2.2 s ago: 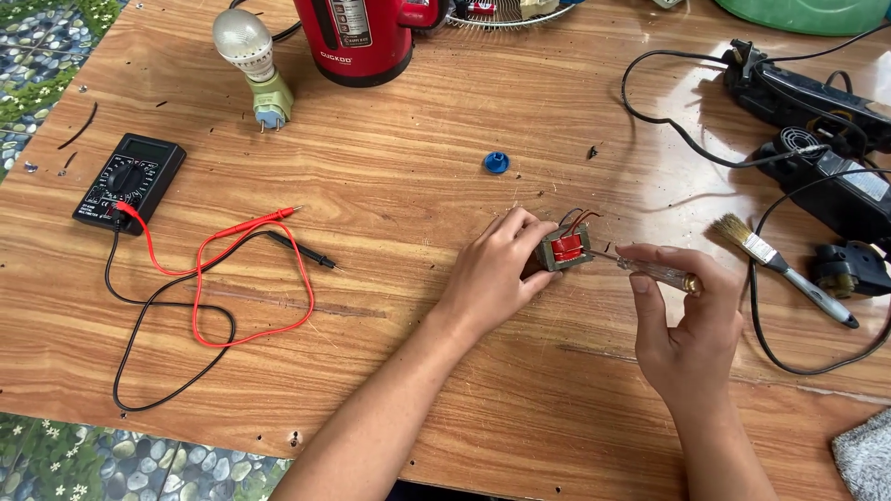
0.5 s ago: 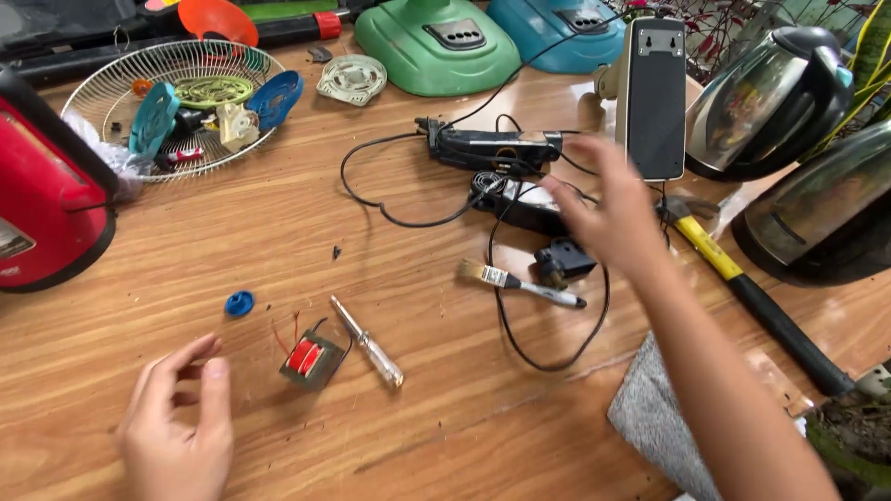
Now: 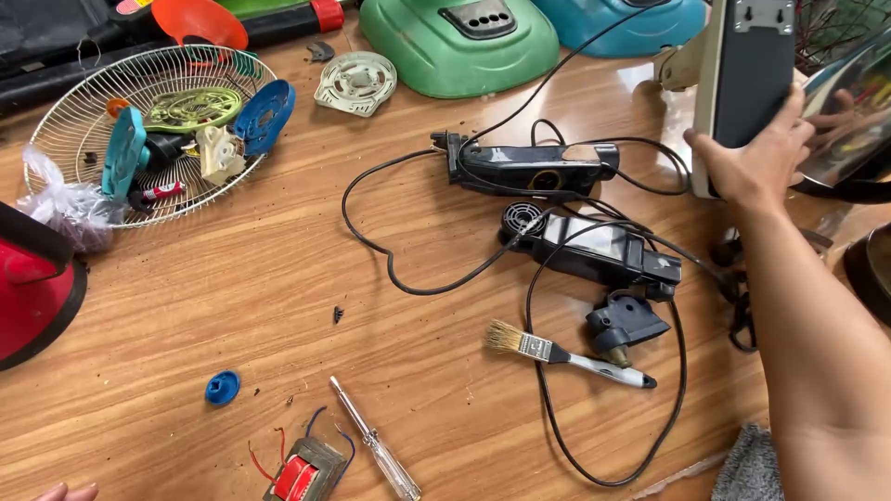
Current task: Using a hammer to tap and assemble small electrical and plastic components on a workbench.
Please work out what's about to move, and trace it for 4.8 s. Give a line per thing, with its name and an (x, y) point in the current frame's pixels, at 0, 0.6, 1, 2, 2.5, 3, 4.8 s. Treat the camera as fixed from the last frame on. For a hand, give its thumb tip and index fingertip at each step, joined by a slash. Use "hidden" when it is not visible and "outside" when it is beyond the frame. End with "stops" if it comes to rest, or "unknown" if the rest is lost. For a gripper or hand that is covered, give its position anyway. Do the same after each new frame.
blue and white lamp base: (746, 84) (580, 73) (263, 274) (330, 213) (303, 230) (292, 245) (313, 288)
round blue knob: (221, 388) (221, 388) (198, 392) (291, 295) (266, 332) (278, 327) (330, 315)
right hand: (693, 136)/(805, 86) (692, 35)/outside (376, 244)/(303, 196) (421, 226)/(337, 185) (414, 246)/(322, 201) (403, 264)/(310, 223) unknown

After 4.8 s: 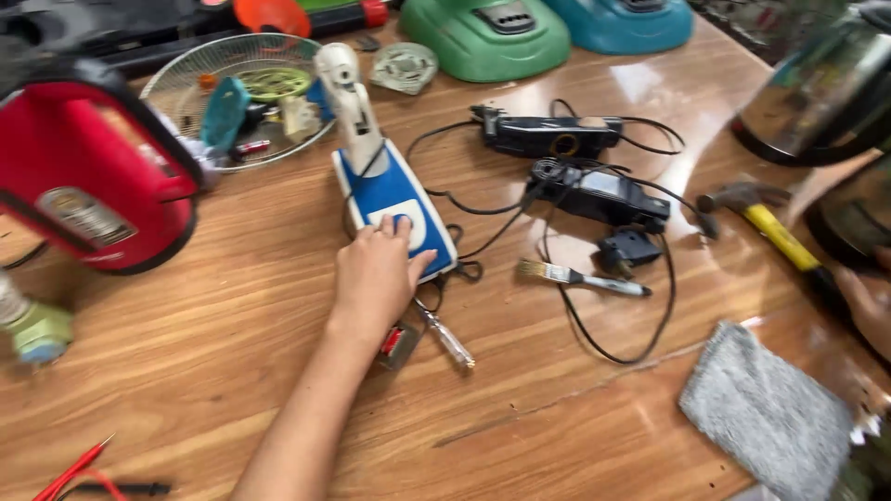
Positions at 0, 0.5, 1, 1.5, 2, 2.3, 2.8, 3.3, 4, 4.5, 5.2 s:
round blue knob: (404, 224) (395, 223) (397, 222) (392, 219) (392, 219) (392, 219) (395, 216) (386, 210) (396, 213) stops
yellow and black claw hammer: (800, 256) (787, 272) (777, 284) (483, 281) (474, 285) (487, 273) (520, 265) (540, 271) (546, 269) (555, 268) (547, 266)
left hand: (434, 253)/(406, 223) (424, 255)/(399, 219) (399, 239)/(401, 220) (402, 258)/(349, 194) (403, 261)/(362, 215) (404, 259)/(370, 224) (402, 203)/(402, 203) (372, 208)/(382, 185) (404, 228)/(401, 200) (402, 233)/(402, 206) (406, 224)/(397, 214)

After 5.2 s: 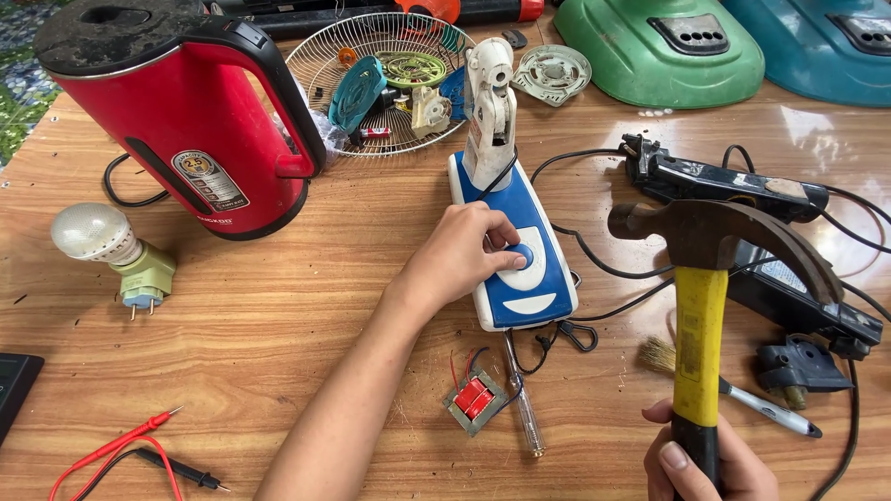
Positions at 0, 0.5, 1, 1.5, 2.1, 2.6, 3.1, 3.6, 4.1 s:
yellow and black claw hammer: (696, 369) (597, 377) (591, 379) (611, 383) (586, 382) (597, 390) (761, 443) outside outside
left hand: (525, 264)/(516, 248) (532, 311)/(490, 228) (533, 308)/(494, 251) (538, 308)/(501, 237) (528, 303)/(495, 243) (527, 300)/(495, 245) (515, 309)/(489, 242) stops
right hand: (664, 447)/(651, 412) (592, 410)/(568, 400) (588, 404)/(578, 414) (600, 403)/(598, 424) (583, 404)/(593, 432) (593, 410)/(608, 437) (731, 470)/(715, 448) outside outside

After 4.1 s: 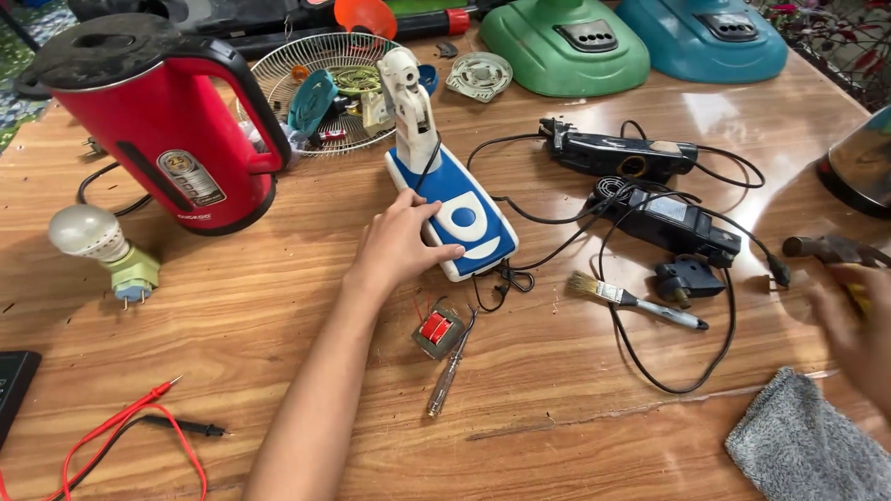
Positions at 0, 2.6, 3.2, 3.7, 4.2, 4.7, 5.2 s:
black plastic fan neck with white label: (664, 221) (647, 216) (778, 199) (468, 371) (432, 265) (381, 254) (452, 192)
left hand: (464, 252)/(438, 203) (436, 303)/(419, 253) (421, 493)/(421, 407) (437, 391)/(411, 344) (404, 287)/(382, 234) (382, 261)/(315, 202) (463, 265)/(436, 181)
right hand: (807, 292)/(832, 268) (644, 249)/(671, 190) (788, 231)/(797, 168) (513, 374)/(538, 303) (497, 229)/(482, 223) (430, 291)/(424, 216) (510, 215)/(473, 208)

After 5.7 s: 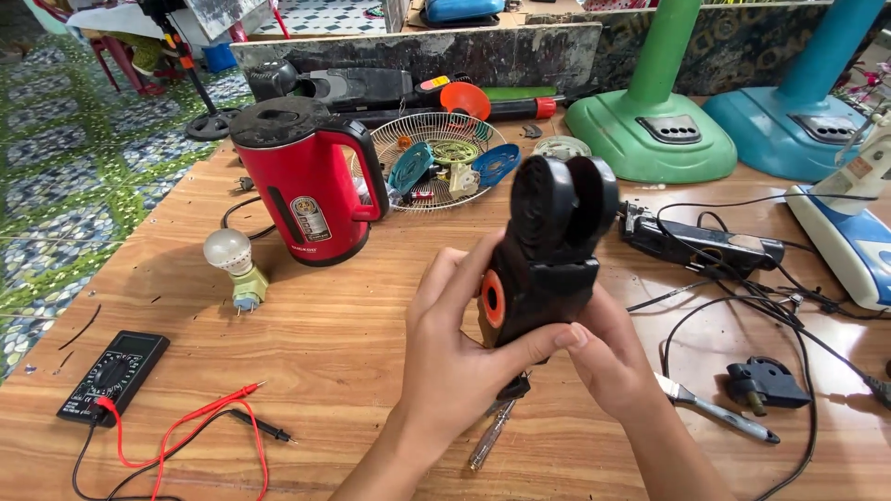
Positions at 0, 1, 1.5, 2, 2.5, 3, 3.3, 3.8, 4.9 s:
black plastic fan neck with white label: (540, 271) (548, 270) (510, 276) (522, 276) (503, 287) (441, 261) (442, 233) (447, 249) (431, 251)
left hand: (577, 335)/(515, 233) (536, 306)/(538, 255) (530, 358)/(529, 253) (540, 348)/(525, 242) (503, 344)/(512, 260) (405, 300)/(436, 202) (397, 243)/(420, 207) (409, 255)/(419, 215) (475, 263)/(438, 239)
right hand: (569, 328)/(533, 294) (546, 349)/(521, 289) (503, 366)/(545, 254) (516, 361)/(553, 256) (517, 379)/(530, 270) (560, 332)/(537, 291) (527, 324)/(561, 259) (562, 303)/(579, 257) (538, 297)/(568, 277)

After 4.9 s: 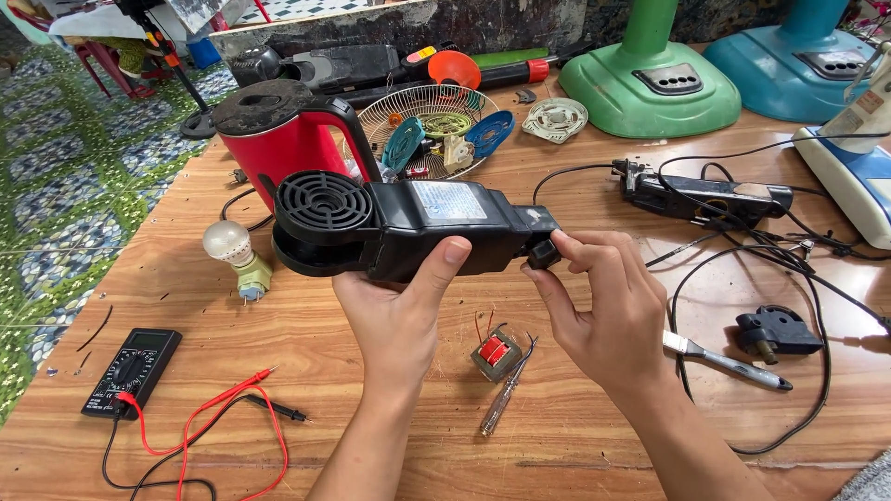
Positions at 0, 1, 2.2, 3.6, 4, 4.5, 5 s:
black plastic fan neck with white label: (418, 227) (605, 346) (592, 370) (607, 404) (598, 399) (596, 390) (592, 397)
left hand: (462, 235)/(424, 214) (552, 379)/(570, 277) (540, 401)/(578, 332) (592, 453)/(614, 387) (589, 454)/(600, 385) (587, 448)/(603, 385) (580, 453)/(595, 383)
right hand: (532, 266)/(561, 243) (708, 382)/(712, 389) outside outside outside outside outside

